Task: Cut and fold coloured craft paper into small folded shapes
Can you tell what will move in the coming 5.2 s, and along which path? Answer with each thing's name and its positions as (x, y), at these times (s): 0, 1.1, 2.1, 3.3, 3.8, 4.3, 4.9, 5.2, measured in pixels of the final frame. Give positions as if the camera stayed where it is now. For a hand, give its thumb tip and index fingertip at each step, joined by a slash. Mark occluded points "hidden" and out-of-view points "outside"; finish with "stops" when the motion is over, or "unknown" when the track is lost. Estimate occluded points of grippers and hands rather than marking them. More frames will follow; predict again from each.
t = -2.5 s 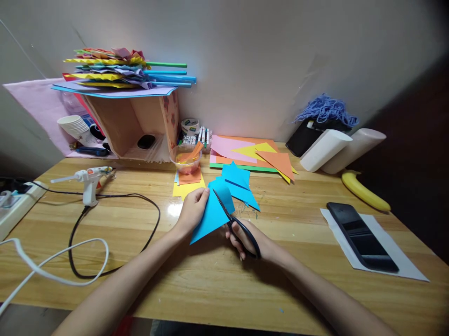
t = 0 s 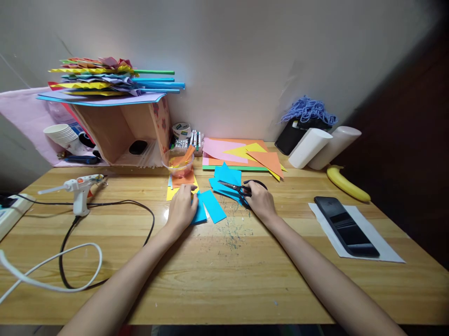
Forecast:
black scissors: (242, 190) (252, 189) (249, 193) (234, 212) stops
blue paper piece: (228, 189) (219, 197) (214, 202) (206, 178) stops
left hand: (195, 195)/(197, 190) (186, 179)/(210, 198) (208, 209)/(210, 190) (200, 191)/(199, 171) stops
right hand: (248, 193)/(245, 189) (245, 191)/(248, 189) (242, 186)/(242, 194) (241, 209)/(226, 221) stops

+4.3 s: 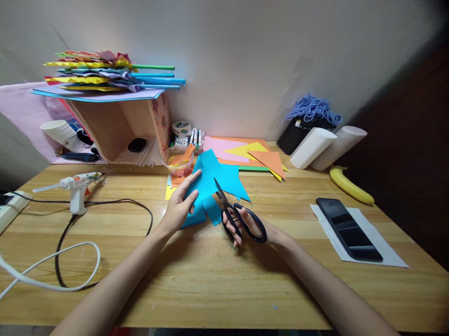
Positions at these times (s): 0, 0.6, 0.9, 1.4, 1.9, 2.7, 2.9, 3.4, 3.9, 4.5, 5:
blue paper piece: (207, 178) (207, 178) (207, 178) (205, 178) (207, 182) (207, 183) (211, 184) (212, 185) (213, 185) (213, 188) (213, 194)
left hand: (200, 191)/(200, 172) (200, 191)/(200, 171) (200, 191)/(200, 171) (199, 190)/(198, 171) (202, 192)/(201, 173) (203, 192)/(202, 175) (205, 194)/(204, 176) (206, 195)/(206, 177) (207, 196)/(207, 178) (208, 197)/(209, 179) (211, 199)/(211, 181)
right hand: (243, 209)/(225, 223) (245, 209)/(225, 223) (243, 209)/(228, 223) (233, 213)/(230, 221) (237, 211)/(227, 222) (231, 210)/(226, 221) (238, 210)/(226, 221) (230, 213)/(226, 220) (235, 211)/(225, 221) (230, 214)/(226, 220) (229, 211)/(228, 218)

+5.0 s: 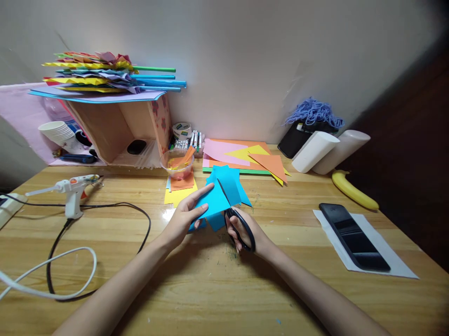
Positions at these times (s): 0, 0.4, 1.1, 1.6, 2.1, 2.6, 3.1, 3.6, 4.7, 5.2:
black scissors: (234, 220) (229, 221) (228, 230) (227, 233) (226, 231) (225, 227) (256, 196) (262, 189) (269, 196) (263, 192)
blue paper piece: (214, 199) (205, 205) (203, 219) (201, 222) (202, 224) (202, 226) (193, 221) (195, 220) (191, 228) (191, 228)
blue paper piece: (239, 189) (239, 189) (239, 189) (239, 189) (239, 189) (239, 189) (239, 189) (239, 189) (210, 192) (184, 177)
left hand: (211, 204)/(212, 185) (199, 190)/(200, 189) (203, 195)/(196, 209) (203, 195)/(198, 209) (206, 197)/(201, 210) (208, 198)/(202, 212) (196, 203)/(188, 201) (200, 208)/(191, 198) (206, 196)/(204, 207) (178, 184)/(179, 193)
right hand: (230, 217)/(229, 224) (224, 224)/(225, 230) (225, 225)/(220, 243) (224, 227)/(219, 240) (219, 228)/(219, 236) (221, 225)/(220, 234) (249, 191)/(250, 200) (263, 191)/(268, 189) (220, 225)/(223, 224) (267, 199)/(269, 192)

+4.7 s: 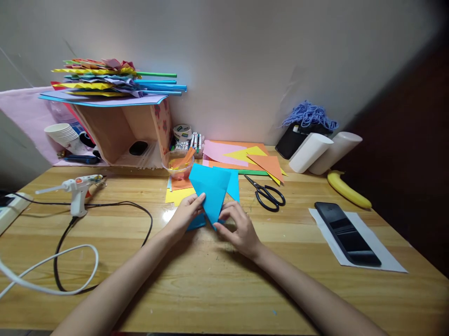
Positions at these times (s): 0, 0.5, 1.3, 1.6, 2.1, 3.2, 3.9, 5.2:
black scissors: (265, 193) (260, 191) (229, 223) stops
blue paper piece: (210, 189) (185, 176) (193, 182) (200, 187) (201, 188) (200, 187) (205, 191) (205, 202)
left hand: (205, 194)/(204, 204) (179, 183)/(180, 192) (184, 184)/(185, 192) (193, 188)/(193, 195) (193, 189)/(193, 196) (191, 188)/(191, 196) (197, 190)/(196, 198) (200, 192)/(197, 202)
right hand: (219, 221)/(222, 220) (264, 198)/(267, 192) (239, 217)/(224, 231) (237, 218)/(223, 233) (238, 217)/(223, 233) (226, 220)/(225, 229) (229, 222)/(224, 230) (221, 220)/(224, 229)

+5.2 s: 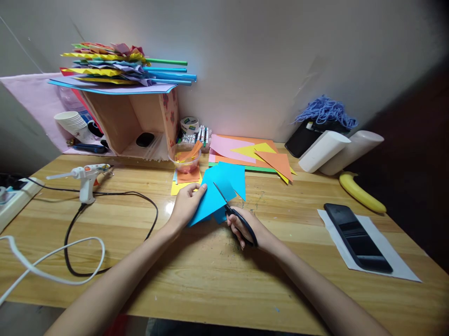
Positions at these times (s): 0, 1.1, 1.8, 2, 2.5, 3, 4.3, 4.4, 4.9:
black scissors: (235, 217) (233, 225) (233, 228) (232, 227) (233, 229) (232, 225) (255, 186) (265, 188) (265, 188)
blue paper piece: (211, 196) (209, 207) (206, 213) (206, 215) (207, 215) (210, 216) (211, 206) (202, 215) (202, 215)
blue paper piece: (237, 177) (237, 177) (237, 177) (237, 177) (237, 177) (237, 177) (237, 177) (237, 177) (245, 168)
left hand: (207, 186)/(203, 196) (203, 186)/(200, 199) (205, 189)/(202, 200) (208, 190)/(203, 201) (210, 191)/(203, 202) (211, 193)/(205, 204) (208, 198)/(208, 200) stops
right hand: (227, 215)/(229, 224) (226, 219)/(223, 231) (227, 219)/(225, 232) (232, 217)/(226, 235) (230, 218)/(227, 237) (226, 216)/(225, 232) (252, 191)/(255, 185) (244, 194)/(246, 187) (261, 185)/(256, 185)

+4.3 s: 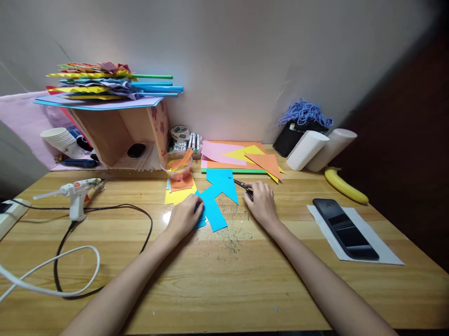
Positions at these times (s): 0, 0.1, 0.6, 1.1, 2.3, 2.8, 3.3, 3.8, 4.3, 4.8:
black scissors: (246, 189) (255, 190) (255, 190) (255, 190) (239, 212) (236, 224) (233, 222) stops
blue paper piece: (199, 213) (191, 223) stops
blue paper piece: (223, 182) (223, 182) (231, 173) (208, 200) (190, 183) (191, 184) (200, 190) stops
left hand: (202, 204)/(202, 206) (202, 204)/(202, 207) (204, 204)/(204, 207) (207, 200)/(205, 206) (182, 184)/(178, 198) (183, 185)/(178, 200) (196, 193)/(189, 204) (198, 192)/(195, 200) (204, 198)/(201, 204) (203, 197)/(199, 203)
right hand: (244, 193)/(246, 187) (237, 197)/(238, 191) (251, 187)/(247, 187) (213, 234)/(210, 228) (250, 211)/(230, 221) (242, 222)/(230, 235) (242, 222)/(226, 234) stops

